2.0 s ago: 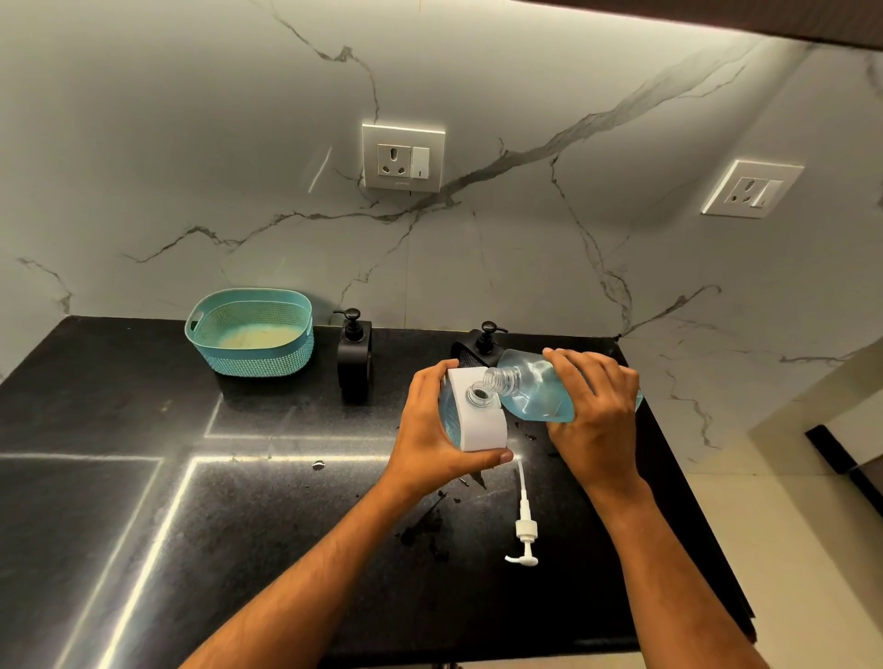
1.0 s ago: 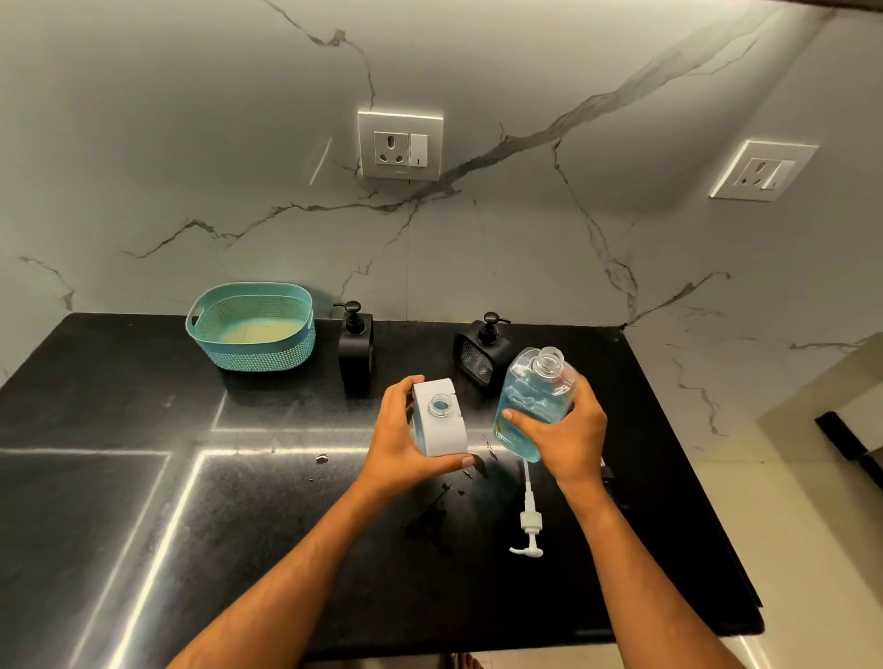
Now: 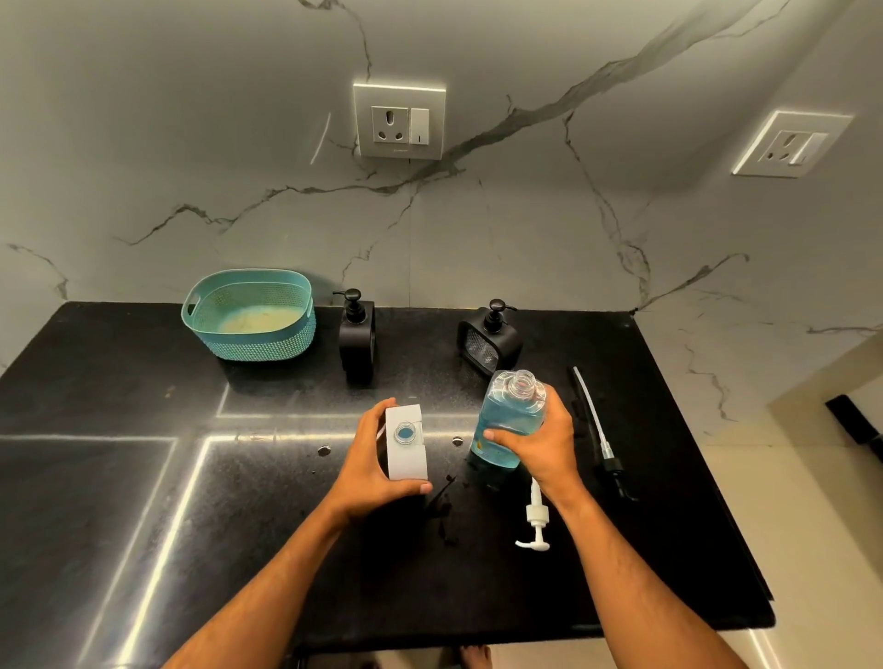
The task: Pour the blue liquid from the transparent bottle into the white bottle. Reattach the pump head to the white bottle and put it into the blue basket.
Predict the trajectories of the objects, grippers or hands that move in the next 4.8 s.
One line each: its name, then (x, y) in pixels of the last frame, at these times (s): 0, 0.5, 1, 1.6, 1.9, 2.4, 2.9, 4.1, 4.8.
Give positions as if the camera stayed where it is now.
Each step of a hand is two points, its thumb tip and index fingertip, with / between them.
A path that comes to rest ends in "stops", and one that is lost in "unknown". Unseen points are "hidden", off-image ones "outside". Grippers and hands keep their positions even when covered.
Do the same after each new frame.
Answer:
transparent bottle of blue liquid: (508, 418) (509, 420) (511, 419) (513, 415) (543, 377) (573, 338) (567, 333) stops
white pump head: (537, 515) (537, 515) (537, 515) (537, 515) (537, 515) (537, 515) (537, 515) (536, 500) (526, 475)
left hand: (431, 488)/(399, 403) (431, 485)/(385, 396) (500, 428)/(475, 357) (500, 418)/(502, 378) (531, 379)/(529, 341) (570, 346)/(555, 311) (565, 338)/(558, 306) (476, 416)/(444, 367) (444, 464)/(389, 404)
right hand: (485, 436)/(518, 389) (490, 445)/(522, 385) (515, 439)/(541, 390) (524, 425)/(540, 377) (558, 386)/(577, 339) (592, 346)/(603, 299) (585, 342)/(592, 300) (518, 493)/(539, 475) (518, 485)/(529, 465)

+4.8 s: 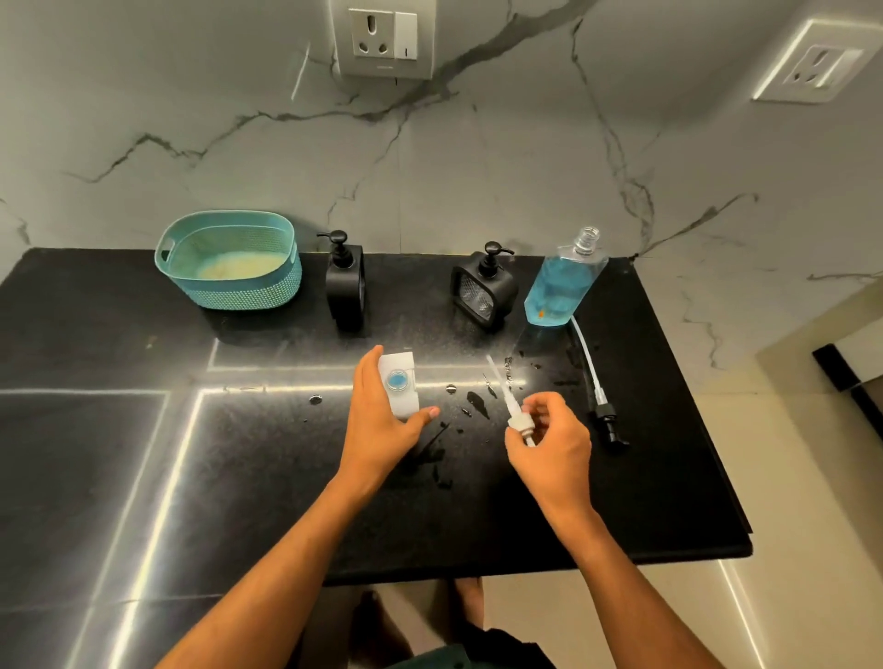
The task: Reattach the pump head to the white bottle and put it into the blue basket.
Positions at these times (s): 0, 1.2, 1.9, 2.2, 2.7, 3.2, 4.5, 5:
white pump head: (520, 421) (394, 355) (400, 373) stops
left hand: (438, 411)/(381, 351) (437, 430)/(390, 362) (430, 427)/(388, 363) (434, 429)/(388, 360) (433, 426)/(389, 361) (433, 427)/(388, 360) (430, 429)/(395, 360) (428, 421)/(384, 351)
right hand: (512, 431)/(523, 411) (394, 372)/(386, 346) (386, 407)/(395, 347) (396, 403)/(412, 327) (397, 393)/(413, 326) (391, 396)/(394, 338) (390, 393)/(404, 361) (382, 402)/(404, 349)

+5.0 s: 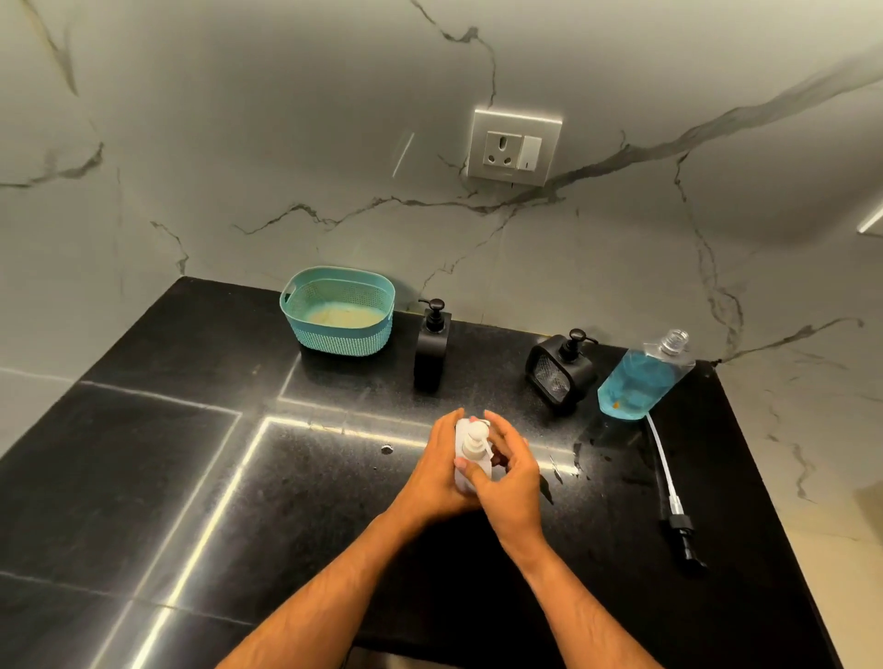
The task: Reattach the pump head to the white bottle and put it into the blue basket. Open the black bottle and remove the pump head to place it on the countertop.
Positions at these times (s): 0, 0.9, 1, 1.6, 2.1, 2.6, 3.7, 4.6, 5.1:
white dispenser bottle: (470, 461) (419, 380) (405, 360) (353, 271) (370, 299) stops
white pump head: (475, 441) (423, 357) (409, 334) (356, 242) (373, 274) (369, 288) stops
left hand: (496, 493)/(461, 415) (432, 419)/(405, 332) (416, 399)/(394, 318) (355, 304)/(353, 230) (366, 327)/(369, 271) (361, 327)/(374, 286) (377, 308)/(343, 262) (550, 385)/(520, 323) (567, 398)/(535, 333)
right hand: (456, 465)/(484, 417) (410, 410)/(429, 332) (393, 387)/(412, 311) (343, 290)/(361, 235) (361, 312)/(369, 281) (360, 313)/(374, 292) (369, 293)/(379, 280) (566, 374)/(585, 343) (564, 384)/(592, 359)

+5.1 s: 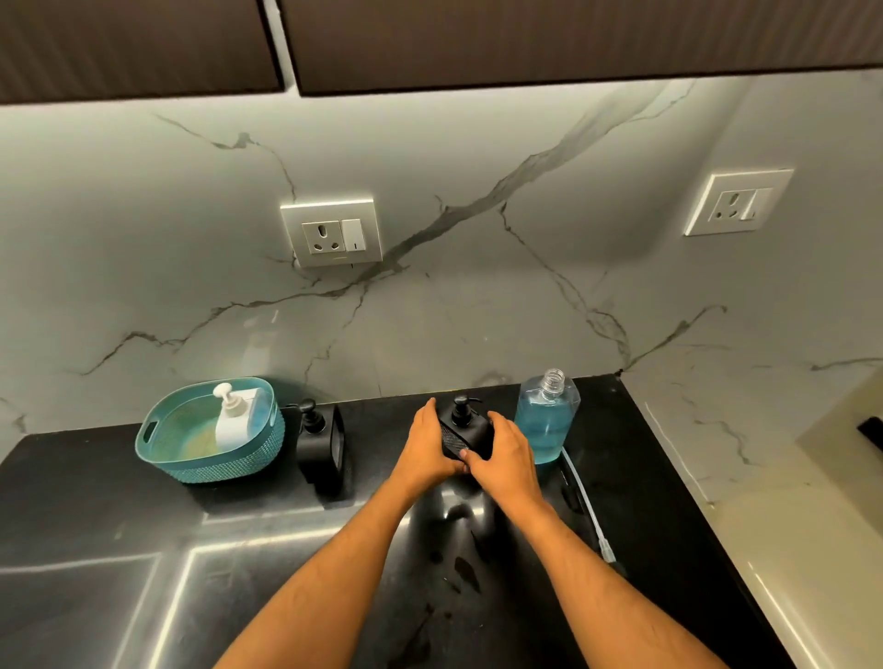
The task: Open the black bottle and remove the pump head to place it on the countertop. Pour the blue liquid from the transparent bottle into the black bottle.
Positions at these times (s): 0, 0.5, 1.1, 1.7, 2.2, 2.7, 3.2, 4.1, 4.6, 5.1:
black dispenser bottle: (465, 435) (457, 450) (397, 594) (385, 605) (387, 605) (387, 601) (394, 597) (389, 584) stops
black pump head: (461, 410) (449, 420) (396, 565) (378, 582) (378, 583) (370, 586) (382, 557) (508, 615) (508, 613) (510, 622)
left hand: (471, 467)/(426, 401) (454, 472)/(420, 410) (416, 646)/(381, 550) (392, 666)/(379, 552) (397, 668)/(381, 556) (399, 666)/(383, 554) (404, 659)/(381, 545) (401, 653)/(382, 535) (405, 653)/(378, 528) (406, 647)/(374, 526)
right hand: (463, 453)/(488, 416) (443, 471)/(464, 446) (362, 598)/(386, 571) (364, 637)/(353, 557) (360, 601)/(365, 532) (361, 635)/(346, 530) (374, 582)/(361, 559) (494, 632)/(509, 611) (485, 627)/(508, 587) (504, 550)/(539, 505)

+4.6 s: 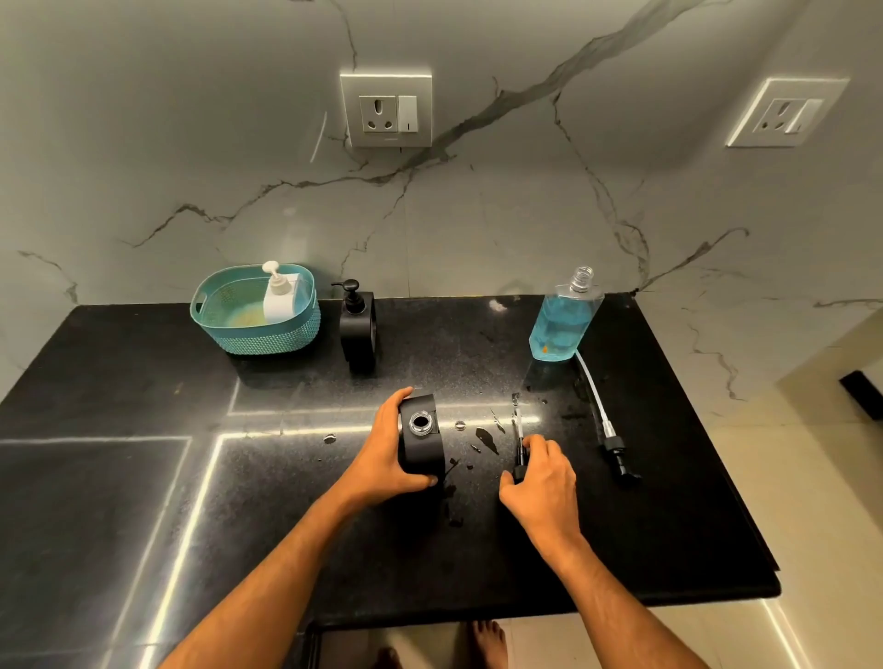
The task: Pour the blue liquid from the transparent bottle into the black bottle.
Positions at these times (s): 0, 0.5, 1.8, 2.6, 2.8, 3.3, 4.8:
transparent bottle of blue liquid: (563, 320) (563, 320) (562, 320) (550, 323) (534, 325) (516, 356) (550, 370)
black dispenser bottle: (419, 439) (419, 435) (422, 405) (428, 395) (430, 390) (431, 398) (452, 412)
left hand: (437, 484)/(415, 391) (438, 480)/(412, 390) (443, 448)/(416, 364) (453, 433)/(416, 348) (457, 431)/(417, 338) (453, 445)/(417, 343) (471, 463)/(446, 355)
right hand: (501, 475)/(523, 448) (524, 416)/(558, 381) (544, 336)/(570, 304) (528, 333)/(562, 296) (509, 347)/(540, 301) (511, 378)/(536, 319) (535, 393)/(543, 334)

